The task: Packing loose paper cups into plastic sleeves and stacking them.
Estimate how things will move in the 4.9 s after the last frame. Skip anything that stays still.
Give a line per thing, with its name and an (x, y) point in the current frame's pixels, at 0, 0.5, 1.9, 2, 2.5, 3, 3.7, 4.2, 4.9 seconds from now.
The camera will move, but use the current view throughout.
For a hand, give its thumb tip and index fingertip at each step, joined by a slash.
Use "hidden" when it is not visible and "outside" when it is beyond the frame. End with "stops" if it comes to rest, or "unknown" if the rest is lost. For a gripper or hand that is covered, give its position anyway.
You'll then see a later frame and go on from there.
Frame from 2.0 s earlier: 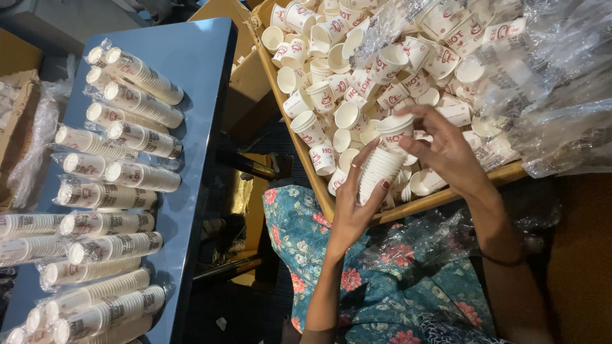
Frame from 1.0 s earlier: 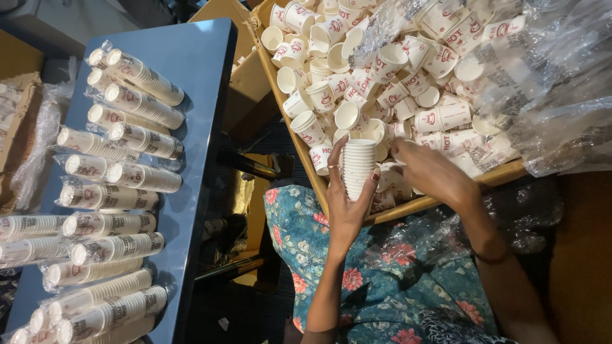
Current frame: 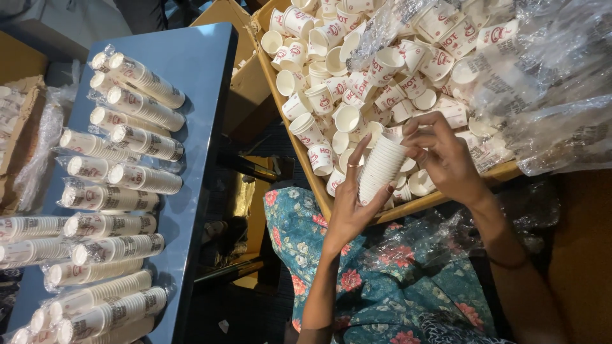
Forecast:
tall stack of white paper cups: (381, 170) (373, 169) (384, 170) (384, 170) (357, 161) (377, 160) (398, 182) (398, 179) (398, 184)
few nested paper cups: hidden hidden hidden hidden (409, 128) (416, 112) hidden hidden hidden
left hand: (390, 187)/(365, 137) (388, 176)/(371, 134) (395, 182)/(377, 142) (394, 185)/(377, 148) (366, 164)/(341, 130) (380, 164)/(371, 130) (356, 160)/(370, 149) (365, 161)/(392, 154) (417, 178)/(410, 167)
right hand: (409, 149)/(410, 130) (450, 112)/(456, 95) (413, 140)/(402, 133) (416, 146)/(406, 137) (424, 130)/(424, 115) (435, 125)/(434, 115) (423, 162)/(429, 129) (422, 157)/(412, 145) (424, 161)/(422, 152)

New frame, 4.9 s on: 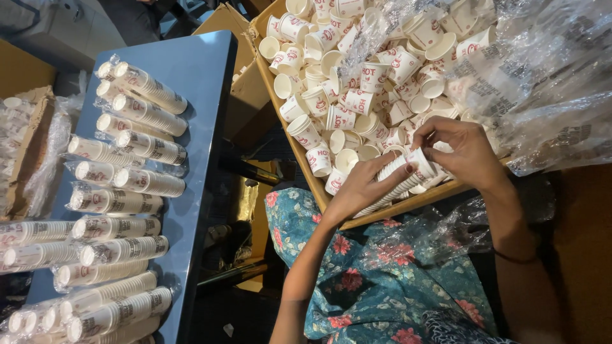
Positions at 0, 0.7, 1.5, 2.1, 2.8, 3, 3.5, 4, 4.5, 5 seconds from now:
tall stack of white paper cups: (394, 179) (412, 206) (455, 223) (486, 227) (477, 230) (455, 255) (445, 250) (453, 254) (442, 238) (448, 215)
clear plastic sleeve: (371, 40) (371, 40) (377, 52) (351, 124) (355, 135) (363, 141) (374, 160) (371, 169) (385, 175) (422, 189)
left hand: (411, 171)/(406, 161) (425, 223)/(424, 177) (340, 100)/(353, 76) (360, 151)/(354, 122) (357, 178)/(356, 164) (368, 174)/(365, 164) (377, 190)/(376, 172) (384, 200)/(386, 182) (407, 219)/(413, 205) (439, 251)/(447, 240)
right hand: (420, 155)/(417, 146) (459, 216)/(415, 193) (458, 241)/(444, 189) (483, 233)/(474, 190) (480, 244)/(485, 206) (488, 249)/(492, 216) (488, 252)/(492, 225) (464, 227)/(462, 201) (455, 249)/(455, 209) (474, 252)/(496, 227)

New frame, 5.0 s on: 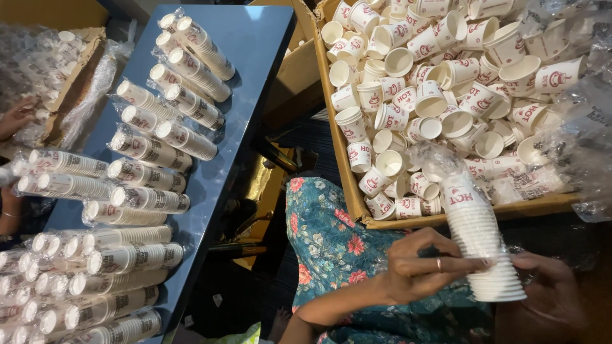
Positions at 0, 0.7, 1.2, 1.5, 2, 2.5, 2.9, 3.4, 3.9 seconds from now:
tall stack of white paper cups: (478, 236) (467, 217) (462, 205) (457, 204) (457, 198) (451, 203) (420, 200) (290, 161) (186, 170)
clear plastic sleeve: (463, 203) (466, 221) (467, 221) (459, 211) (456, 202) (451, 203) (420, 200) (290, 161) (186, 170)
left hand: (465, 269)/(478, 259) (469, 300)/(488, 293) (462, 280)/(466, 258) (471, 273)/(484, 233) (443, 240)/(474, 223) (445, 250)/(475, 232) (398, 238)/(424, 217) (319, 196)/(285, 160) (215, 176)/(185, 182)
right hand: (493, 279)/(522, 259) (478, 274)/(542, 247) (484, 256)/(500, 231) (477, 261)/(490, 260) (466, 257)/(484, 253) (463, 261)/(478, 284) (454, 343)/(477, 341) (450, 305)/(474, 300) (452, 289)/(487, 290)

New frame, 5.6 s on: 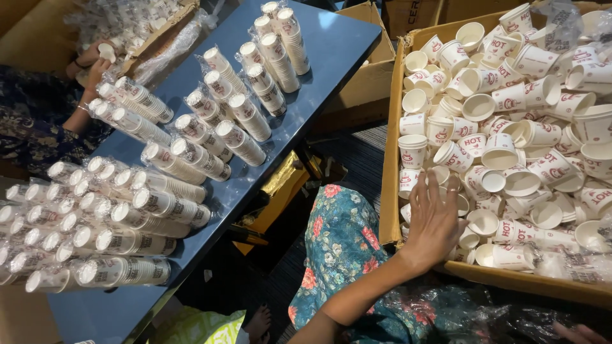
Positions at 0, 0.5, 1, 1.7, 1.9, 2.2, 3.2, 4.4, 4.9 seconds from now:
short stack of white paper cups: (482, 223) (480, 220) (484, 217) (500, 233) (499, 230) (499, 223) (479, 198) (485, 222) (475, 199)
left hand: (463, 218)/(461, 177) (482, 238)/(477, 202) (489, 235)/(484, 197) (501, 250)/(473, 218) (497, 235)/(464, 221) (488, 228)/(466, 212) (472, 211)/(454, 199) (483, 239)/(468, 213) (476, 214)/(466, 187)

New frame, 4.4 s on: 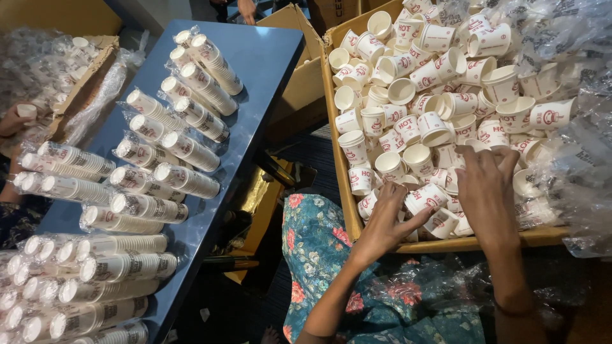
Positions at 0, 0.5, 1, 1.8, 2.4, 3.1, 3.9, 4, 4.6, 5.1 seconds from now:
short stack of white paper cups: (427, 199) (409, 181) (421, 184) (415, 183) (400, 177) (403, 181) (426, 207) (431, 219) (441, 225) (429, 194)
white paper cup with red print: hidden hidden hidden hidden (430, 193) (444, 169) hidden hidden hidden hidden
left hand: (429, 215)/(413, 193) (414, 195)/(401, 170) (427, 198)/(407, 162) (418, 193)/(408, 171) (407, 189)/(387, 170) (404, 187)/(391, 171) (436, 213)/(422, 189) (441, 224)/(426, 199) (446, 241)/(436, 208) (434, 207)/(419, 172)
right hand: (454, 176)/(464, 151) (452, 176)/(479, 142) (429, 193)/(428, 154) (452, 164)/(453, 156) (421, 216)/(434, 200) (442, 174)/(452, 159) (421, 166)/(422, 144) (395, 155)/(398, 129) (400, 175)/(385, 151) (489, 156)/(493, 140)

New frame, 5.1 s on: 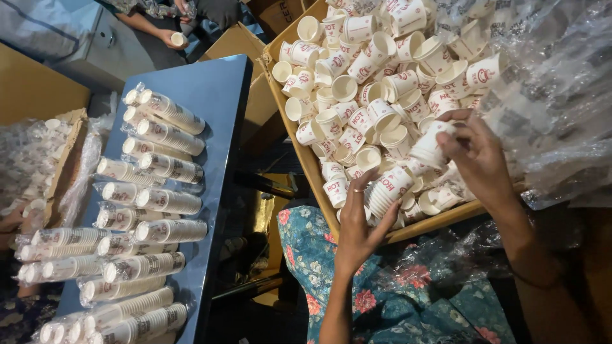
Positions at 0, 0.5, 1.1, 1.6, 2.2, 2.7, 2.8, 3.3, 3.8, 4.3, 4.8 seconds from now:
short stack of white paper cups: (389, 191) (384, 186) (393, 190) (390, 194) (391, 198) (393, 194) (394, 195) (386, 193) (390, 197) (376, 200) (372, 206)
white paper cup with red print: hidden hidden hidden hidden hidden (445, 149) (444, 150) (442, 145) (409, 160) hidden hidden
left hand: (398, 203)/(374, 172) (394, 197)/(370, 171) (398, 205)/(378, 182) (399, 212)/(372, 181) (399, 217)/(371, 182) (404, 210)/(385, 180) (404, 210)/(383, 180) (397, 205)/(372, 175) (397, 210)/(372, 167) (384, 214)/(377, 195) (373, 215)/(372, 187)
right hand: (440, 138)/(442, 119) (415, 165)/(407, 146) (423, 168)/(426, 133) (437, 165)/(430, 138) (417, 200)/(400, 164) (440, 188)/(448, 157) (436, 183)/(447, 161) (424, 161)/(431, 150) (412, 185)/(407, 174) (397, 215)/(368, 215) (396, 161)/(392, 129)

